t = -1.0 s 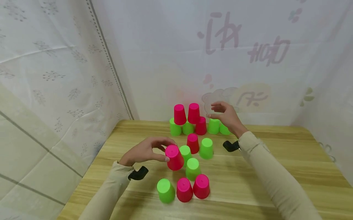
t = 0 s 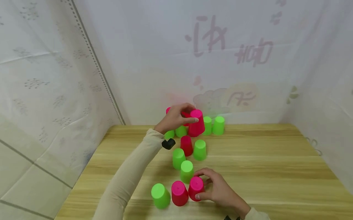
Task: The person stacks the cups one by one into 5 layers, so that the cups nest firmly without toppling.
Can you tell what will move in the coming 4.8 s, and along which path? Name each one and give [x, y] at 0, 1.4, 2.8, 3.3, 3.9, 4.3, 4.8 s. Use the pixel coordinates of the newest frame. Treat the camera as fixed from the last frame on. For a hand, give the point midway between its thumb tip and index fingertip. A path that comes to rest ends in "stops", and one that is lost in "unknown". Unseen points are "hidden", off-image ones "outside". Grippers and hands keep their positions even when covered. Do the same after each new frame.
pink plastic cup: [196, 122] [200, 113] stops
pink plastic cup: [196, 188] [196, 190] [211, 172] [217, 150] [217, 125] [217, 113] [215, 113]
left hand: [193, 116] [197, 106] [177, 118] [165, 138] [156, 164] [154, 184] [157, 194]
right hand: [190, 186] [188, 189] [206, 169] [214, 146] [213, 120] [214, 107] [213, 107]

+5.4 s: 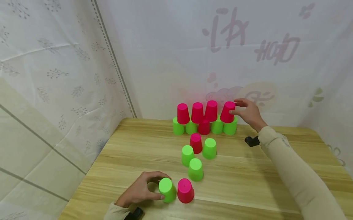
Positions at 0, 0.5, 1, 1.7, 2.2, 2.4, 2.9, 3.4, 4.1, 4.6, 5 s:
green plastic cup: [167, 190] [166, 185] [166, 169] [173, 147] [177, 122] [181, 114] [190, 95] stops
green plastic cup: [196, 169] [196, 169] [196, 169] [196, 169] [196, 169] [196, 169] [196, 169] [196, 171] [196, 171] [199, 169] [202, 163]
left hand: [163, 189] [161, 183] [161, 166] [168, 141] [173, 118] [177, 109] [186, 89] [187, 90] [185, 92] [170, 97] [172, 118]
right hand: [228, 106] [236, 113] [235, 125] [221, 154] [206, 166] [200, 168] [190, 167] [189, 167] [188, 167] [191, 165] [195, 159]

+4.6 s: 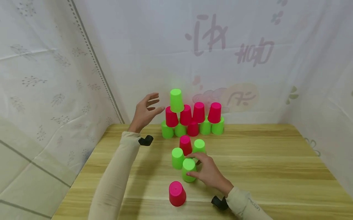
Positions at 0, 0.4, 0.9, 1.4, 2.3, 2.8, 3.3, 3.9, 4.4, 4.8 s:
green plastic cup: [189, 170] [191, 164] [195, 145] [194, 118] [193, 98] [193, 98] [193, 98] [198, 100] stops
green plastic cup: [178, 158] [178, 158] [178, 158] [178, 158] [177, 158] [177, 158] [179, 157] [186, 146] [198, 122] [209, 107]
left hand: [157, 101] [160, 121] [171, 149] [170, 156] [171, 156] [173, 155] [175, 153] [184, 142] [196, 118] [208, 101]
right hand: [181, 167] [185, 161] [190, 140] [188, 112] [188, 90] [188, 90] [194, 89] [215, 109] [206, 154] [183, 185]

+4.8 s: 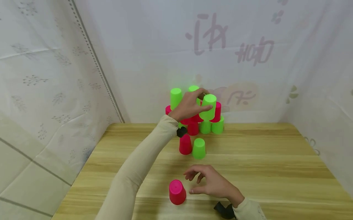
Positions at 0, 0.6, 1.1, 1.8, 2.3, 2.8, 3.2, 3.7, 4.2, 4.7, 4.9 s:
green plastic cup: [208, 107] [212, 99] [212, 95] [211, 96] stops
pink plastic cup: [177, 192] [177, 192] [177, 192] [177, 192] [177, 193] [176, 192] [176, 191] [181, 173] [185, 148] [190, 127] [193, 119]
left hand: [207, 101] [209, 94] [210, 89] [206, 88] [202, 81] [172, 101] [165, 134] [170, 146] [174, 145] [179, 143] [180, 142]
right hand: [182, 184] [178, 186] [179, 188] [178, 189] [172, 189] [170, 191] [169, 189] [175, 171] [181, 143] [186, 121] [189, 112]

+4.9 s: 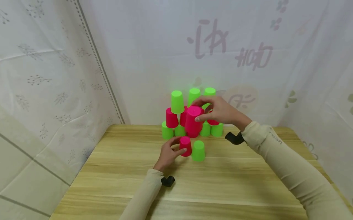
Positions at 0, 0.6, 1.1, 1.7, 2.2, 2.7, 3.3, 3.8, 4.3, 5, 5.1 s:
pink plastic cup: [194, 120] [206, 91] [205, 83] stops
pink plastic cup: [185, 147] [186, 147] [185, 147] [184, 146] [179, 130] [181, 102] [185, 81] stops
left hand: [180, 143] [181, 143] [181, 143] [179, 141] [174, 125] [176, 96] [181, 75] [181, 76] [181, 76] [173, 82] [169, 86]
right hand: [189, 113] [201, 83] [201, 73] [199, 72] [204, 72] [215, 89] [198, 139] [198, 144] [197, 144] [194, 147] [194, 147]

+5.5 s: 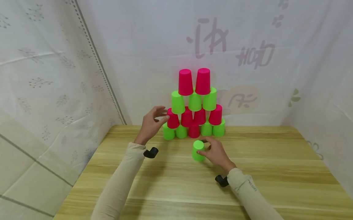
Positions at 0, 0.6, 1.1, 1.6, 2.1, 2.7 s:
green plastic cup: [198, 150] [196, 135] [195, 111] [194, 87] [195, 59] [195, 58]
left hand: [163, 112] [169, 151] [171, 163] [170, 168] stops
right hand: [193, 147] [191, 131] [191, 104] [192, 78] [191, 48] [191, 45]

